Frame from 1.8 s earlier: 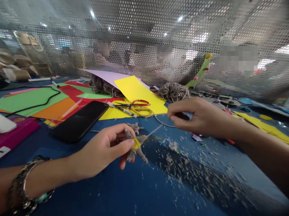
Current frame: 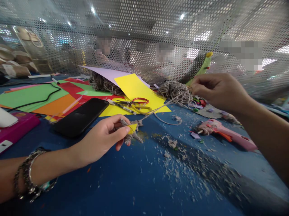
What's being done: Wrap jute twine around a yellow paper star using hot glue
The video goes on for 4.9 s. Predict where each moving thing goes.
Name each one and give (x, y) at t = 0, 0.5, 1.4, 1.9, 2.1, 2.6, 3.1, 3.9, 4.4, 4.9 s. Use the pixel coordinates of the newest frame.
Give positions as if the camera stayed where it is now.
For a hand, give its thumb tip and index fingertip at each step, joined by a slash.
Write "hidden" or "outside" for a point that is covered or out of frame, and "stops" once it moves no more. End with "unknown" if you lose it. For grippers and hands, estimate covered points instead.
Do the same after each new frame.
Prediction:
twine-wrapped yellow paper star: (133, 129) (133, 132) (132, 137) (135, 146) (137, 145) (136, 144) (136, 140) (139, 153) (134, 144) (133, 136)
strand of gray jute twine: (164, 105) (166, 105) (165, 110) (146, 147) (145, 141) (144, 140) (144, 146) (141, 143) (135, 134) (141, 132)
left hand: (130, 127)/(129, 130) (131, 130)/(129, 132) (130, 136)/(127, 136) (132, 143)/(130, 143) (134, 144)/(132, 145) (133, 144)/(138, 140) (133, 136)/(135, 136) (140, 147)/(139, 151) (138, 133)/(136, 142) (134, 128)/(133, 131)
right hand: (193, 89)/(198, 94) (199, 84)/(201, 90) (196, 92)/(199, 98) (150, 142)/(135, 130) (146, 150)/(137, 147) (147, 139)/(146, 144) (145, 145)/(148, 153) (144, 142)/(144, 149) (148, 150)/(141, 142) (148, 137)/(143, 137)

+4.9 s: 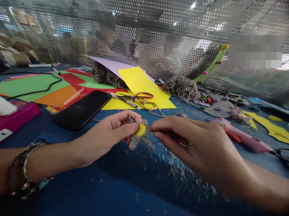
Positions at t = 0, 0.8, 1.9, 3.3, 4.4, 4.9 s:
twine-wrapped yellow paper star: (140, 132) (143, 147) (140, 139) (141, 146) (139, 137) (140, 152)
strand of gray jute twine: (149, 128) (149, 138) (148, 139) (149, 141) (147, 139) (144, 145)
left hand: (141, 124)/(140, 126) (148, 141)/(142, 148) (144, 129)/(141, 139) (147, 137)/(142, 147) (145, 128)/(139, 140) (148, 145)/(138, 154)
right hand: (158, 134)/(151, 133) (151, 137)/(151, 143) (150, 139)/(151, 144) (149, 142)/(151, 150) (151, 141)/(150, 151) (148, 146)/(151, 153)

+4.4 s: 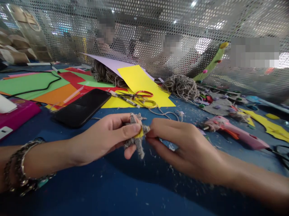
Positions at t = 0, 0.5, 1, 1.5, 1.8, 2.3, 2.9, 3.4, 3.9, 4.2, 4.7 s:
twine-wrapped yellow paper star: (139, 133) (140, 148) (137, 130) (141, 145) (138, 135) (141, 151) (139, 134) (140, 140) (143, 156) (138, 137) (139, 133)
strand of gray jute twine: (147, 136) (143, 141) (145, 135) (142, 136) (142, 140) (144, 135) (147, 140) (150, 130) (146, 136) (142, 142) (147, 133)
left hand: (144, 125)/(139, 136) (148, 141)/(138, 150) (141, 122)/(139, 133) (145, 137)/(136, 148) (142, 127)/(133, 139) (148, 143)/(142, 150) (142, 125)/(136, 141) (144, 132)/(134, 148) (147, 150)/(140, 160) (143, 132)/(138, 146) (140, 124)/(141, 132)
right hand: (151, 137)/(150, 147) (148, 142)/(150, 149) (150, 136)/(149, 143) (145, 134)/(148, 142) (152, 141)/(152, 150) (148, 131)/(150, 138) (154, 142)/(152, 149) (153, 130)/(156, 135) (146, 132)/(149, 138) (147, 143)/(146, 147) (147, 135)/(151, 140)

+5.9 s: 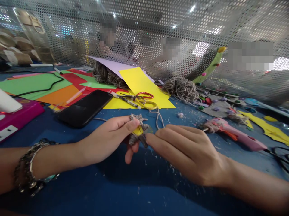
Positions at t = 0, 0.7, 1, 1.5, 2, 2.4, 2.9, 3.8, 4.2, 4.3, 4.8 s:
twine-wrapped yellow paper star: (139, 131) (145, 153) (146, 155) (144, 152) (139, 122) (147, 160) (143, 150) (147, 159) (143, 137) (142, 132) (146, 153)
strand of gray jute twine: (146, 137) (147, 144) (148, 147) (144, 141) (152, 131) (149, 146) (145, 145) (145, 144) (148, 141) (150, 140) (148, 142)
left hand: (142, 119)/(138, 140) (147, 145)/(139, 159) (149, 148)/(140, 159) (149, 141)/(139, 157) (140, 114)/(138, 130) (152, 150)/(144, 166) (152, 146)/(143, 163) (149, 152)/(141, 170) (146, 130)/(140, 150) (145, 125)/(138, 146) (148, 145)/(142, 164)
right hand: (156, 146)/(153, 148) (147, 139)/(150, 145) (150, 144)/(151, 150) (154, 146)/(151, 151) (159, 137)/(149, 130) (148, 137)/(150, 146) (153, 146)/(153, 153) (147, 140)/(151, 148) (159, 148)/(156, 155) (158, 144)/(156, 150) (147, 136)/(149, 143)

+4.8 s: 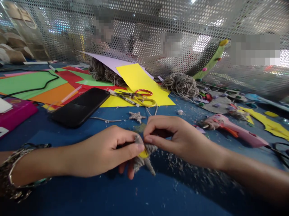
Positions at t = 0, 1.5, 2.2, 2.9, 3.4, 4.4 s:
twine-wrapped yellow paper star: (143, 154) (137, 127) (139, 130) (143, 144) (141, 148) (135, 124)
strand of gray jute twine: (145, 142) (145, 135) (149, 122) (145, 134) (144, 135) (143, 138)
left hand: (145, 145)/(139, 166) (138, 120)/(137, 137) (139, 122)/(140, 134) (144, 138)/(139, 148) (143, 142)/(138, 150) (136, 115)/(133, 128)
right hand: (144, 136)/(147, 143) (152, 141)/(143, 140) (147, 130)/(149, 138) (143, 135)/(152, 143) (147, 133)/(142, 140) (152, 153)/(140, 152)

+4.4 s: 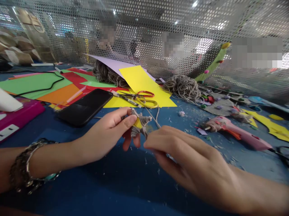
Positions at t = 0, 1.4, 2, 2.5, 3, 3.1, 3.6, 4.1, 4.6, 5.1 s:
twine-wrapped yellow paper star: (139, 124) (152, 148) (148, 159) (151, 161) (150, 161) (151, 160) (153, 159) (154, 164) (155, 167) (160, 167)
strand of gray jute twine: (146, 137) (153, 141) (155, 126) (156, 125) (154, 130) (152, 130) (155, 138) (151, 127) (151, 127) (150, 129)
left hand: (139, 116)/(136, 128) (146, 151)/(147, 154) (144, 163)/(144, 164) (146, 167)/(148, 165) (149, 163)/(148, 166) (149, 163)/(150, 164) (148, 162)/(152, 166) (152, 161)/(161, 162) (155, 158)/(154, 164) (156, 157)/(154, 161)
right hand: (155, 151)/(143, 150) (153, 142)/(154, 141) (164, 156)/(157, 163) (161, 151)/(154, 160) (162, 157)/(153, 166) (164, 154)/(155, 156) (164, 164)/(156, 162) (165, 166)/(162, 174) (168, 165)/(161, 173) (156, 187)/(162, 172)

